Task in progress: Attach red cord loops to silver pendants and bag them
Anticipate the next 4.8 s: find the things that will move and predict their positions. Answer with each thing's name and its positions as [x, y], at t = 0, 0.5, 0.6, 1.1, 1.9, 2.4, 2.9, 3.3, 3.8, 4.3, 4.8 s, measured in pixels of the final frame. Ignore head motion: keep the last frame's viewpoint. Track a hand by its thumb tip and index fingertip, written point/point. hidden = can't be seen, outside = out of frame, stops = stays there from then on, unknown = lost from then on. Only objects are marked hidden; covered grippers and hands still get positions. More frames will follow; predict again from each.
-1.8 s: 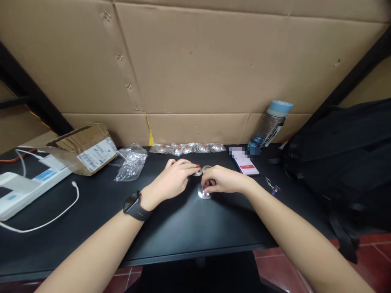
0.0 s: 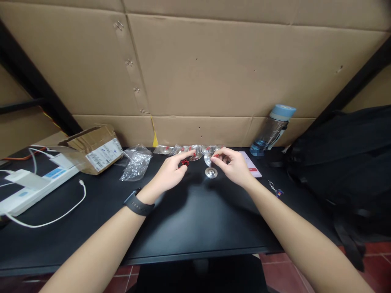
silver pendant with red cord loop: [208, 158] [208, 158] [207, 159] [203, 164] [206, 164] [209, 161] stops
silver pendant with red cord loop: [195, 155] [199, 158] [201, 159] [201, 164] [204, 164] [207, 161] stops
small clear plastic bag: [134, 169] [134, 169] [134, 169] [134, 169] [134, 169] [131, 166] [169, 160] [166, 162] [166, 158] [168, 157] [167, 161]
left hand: [183, 167]/[196, 151] [187, 171]/[201, 152] [190, 174]/[203, 155] [199, 177]/[206, 157] [167, 168]/[169, 162] [163, 171]/[165, 163] [159, 167]/[173, 156] [152, 166]/[161, 159] [159, 167]/[161, 163] [162, 165]/[165, 163] [166, 167]/[168, 163]
right hand: [212, 158]/[213, 160] [211, 158]/[212, 160] [210, 160]/[210, 161] [206, 164]/[204, 160] [205, 171]/[204, 161] [208, 169]/[206, 158] stops

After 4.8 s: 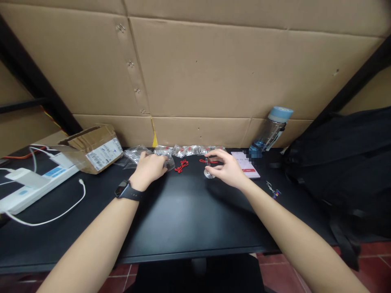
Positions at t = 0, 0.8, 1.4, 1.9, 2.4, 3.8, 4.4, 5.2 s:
silver pendant with red cord loop: [208, 162] [209, 164] [207, 166] [206, 172] [204, 185] [207, 187] [200, 186] [200, 185]
silver pendant with red cord loop: [206, 162] [207, 164] [205, 167] [204, 172] [203, 185] [205, 187] [200, 186] [199, 185]
small clear plastic bag: [167, 161] [166, 164] [164, 170] [180, 176] [189, 175] [192, 177] stops
left hand: [166, 167]/[168, 163] [161, 165]/[168, 165] [158, 161]/[160, 152] [173, 163]/[175, 155] [185, 183]/[190, 187] [188, 199]/[204, 196] [187, 203]/[204, 196] [184, 206]/[204, 202]
right hand: [208, 168]/[206, 158] [208, 170]/[205, 160] [207, 174]/[200, 161] [206, 181]/[198, 166] [209, 192]/[203, 185] [213, 191]/[207, 190] [206, 189]/[203, 182] [202, 194]/[199, 179]

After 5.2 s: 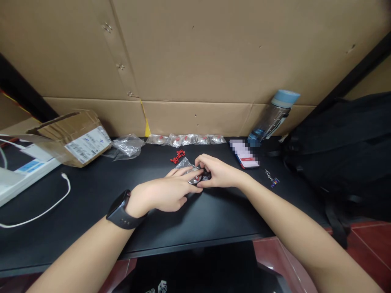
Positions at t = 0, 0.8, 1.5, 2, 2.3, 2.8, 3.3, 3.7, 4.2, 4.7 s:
silver pendant with red cord loop: [198, 176] [197, 169] [194, 165] [193, 161] [193, 160] [195, 157] [194, 160] [195, 164] [196, 154] [195, 167]
silver pendant with red cord loop: [197, 176] [196, 169] [194, 165] [193, 161] [193, 160] [195, 157] [193, 160] [194, 164] [196, 154] [195, 167]
small clear plastic bag: [190, 171] [194, 173] [195, 173] [195, 168] [194, 165] [195, 156] [195, 155] [194, 157] [196, 151] [195, 166]
left hand: [182, 198]/[203, 193] [177, 196]/[202, 191] [177, 202]/[199, 192] [183, 177]/[194, 164] [185, 163]/[188, 158] [185, 159]/[183, 160] [186, 156]/[184, 157] [184, 159]/[182, 152] [185, 155]/[190, 157] [183, 168]/[191, 166]
right hand: [200, 185]/[197, 170] [197, 173]/[197, 164] [198, 169]/[200, 162] [207, 164]/[205, 161] [200, 169]/[200, 164] [204, 159]/[205, 160] [203, 156]/[205, 157] [205, 159]/[208, 151] [208, 157]/[202, 157] [207, 168]/[197, 167]

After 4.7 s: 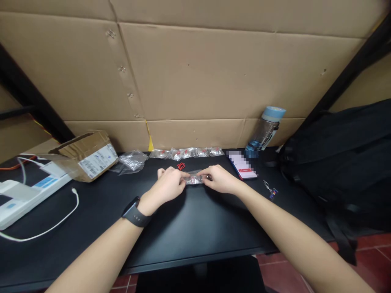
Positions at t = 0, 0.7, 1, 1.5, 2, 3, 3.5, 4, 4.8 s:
silver pendant with red cord loop: [194, 179] [194, 182] [194, 168] [156, 153] stops
silver pendant with red cord loop: [194, 179] [194, 182] [194, 169] hidden hidden hidden hidden hidden hidden
small clear plastic bag: [194, 178] [194, 182] [194, 168] [156, 153] stops
round silver pendant: [206, 175] [206, 175] [206, 175] [206, 175] [208, 173] [209, 166] [207, 166] [202, 164] [197, 169]
red cord loop: [176, 172] [176, 172] [176, 172] [176, 172] [179, 168] [182, 164] [182, 164] [185, 165] [192, 170]
left hand: [183, 181]/[191, 178] [188, 186]/[190, 184] [191, 173]/[190, 176] [160, 155]/[161, 155] [180, 172]/[177, 171] [178, 164]/[181, 169] [184, 164]/[187, 165] [189, 163]/[191, 164] [192, 168]/[193, 170]
right hand: [205, 180]/[196, 179] [201, 183]/[195, 183] [201, 168]/[199, 171] [207, 165]/[204, 158] [209, 180]/[202, 170] [212, 174]/[207, 167] [209, 172]/[204, 163] [205, 172]/[205, 156] [198, 179]/[203, 168]

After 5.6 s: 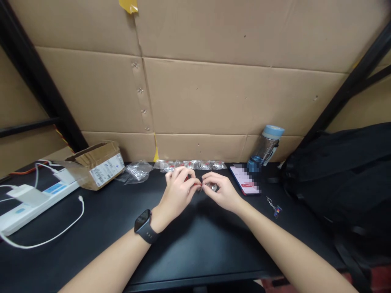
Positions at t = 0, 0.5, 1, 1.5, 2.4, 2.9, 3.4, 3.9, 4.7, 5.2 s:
round silver pendant: [201, 186] [203, 190] [201, 197] [202, 200] [207, 206] stops
round silver pendant: [213, 187] [213, 187] [213, 187] [213, 187] [211, 186] [212, 186] [212, 185] [212, 184] [211, 182] [207, 181]
red cord loop: [199, 186] [203, 190] [204, 196] [206, 197] [210, 206] stops
red cord loop: hidden hidden hidden hidden [183, 186] [183, 183] [182, 187] [186, 179] [186, 179] [196, 180]
left hand: [199, 184]/[199, 186] [199, 190]/[203, 182] [201, 200]/[203, 191] [204, 203]/[204, 196] [177, 185]/[189, 188] [182, 190]/[184, 188] [179, 193]/[183, 195] [184, 194]/[185, 186] [180, 188]/[181, 191] [196, 181]/[197, 183]
right hand: [204, 186]/[202, 190] [208, 194]/[208, 195] [207, 195]/[208, 197] [210, 197]/[211, 198] [214, 191]/[205, 182] [215, 192]/[208, 186] [216, 192]/[209, 185] [215, 191]/[210, 183] [212, 191]/[207, 180] [208, 193]/[207, 174]

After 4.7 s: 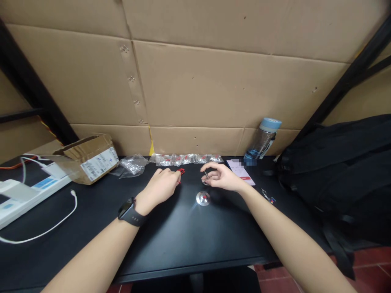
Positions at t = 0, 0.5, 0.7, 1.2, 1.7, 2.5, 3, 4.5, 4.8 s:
round silver pendant: [203, 198] [203, 198] [203, 198] [203, 198] [203, 198] [203, 198] [203, 198] [207, 195] [203, 183]
round silver pendant: [206, 175] [203, 173] [200, 175] [199, 178] [197, 176] [193, 188] [192, 190] [190, 191] [192, 187]
red cord loop: [205, 197] [205, 197] [205, 197] [205, 197] [205, 197] [205, 197] [205, 197] [208, 192] [206, 182]
red cord loop: [181, 173] [192, 174] [196, 177] [196, 178] [197, 177] [198, 185] [196, 188] [187, 191] [189, 188]
left hand: [176, 182]/[177, 185] [192, 174]/[192, 176] [193, 175]/[194, 176] [193, 178]/[195, 179] [193, 176]/[193, 177] [198, 188]/[198, 188] [195, 191]/[196, 191] [186, 186]/[185, 193] [187, 182]/[188, 185]
right hand: [208, 184]/[203, 173] [203, 185]/[203, 167] [200, 189]/[202, 168] [194, 193]/[202, 179] [200, 177]/[198, 179] [202, 183]/[202, 186] [199, 187]/[199, 189] [211, 191]/[211, 194] [209, 181]/[208, 184]

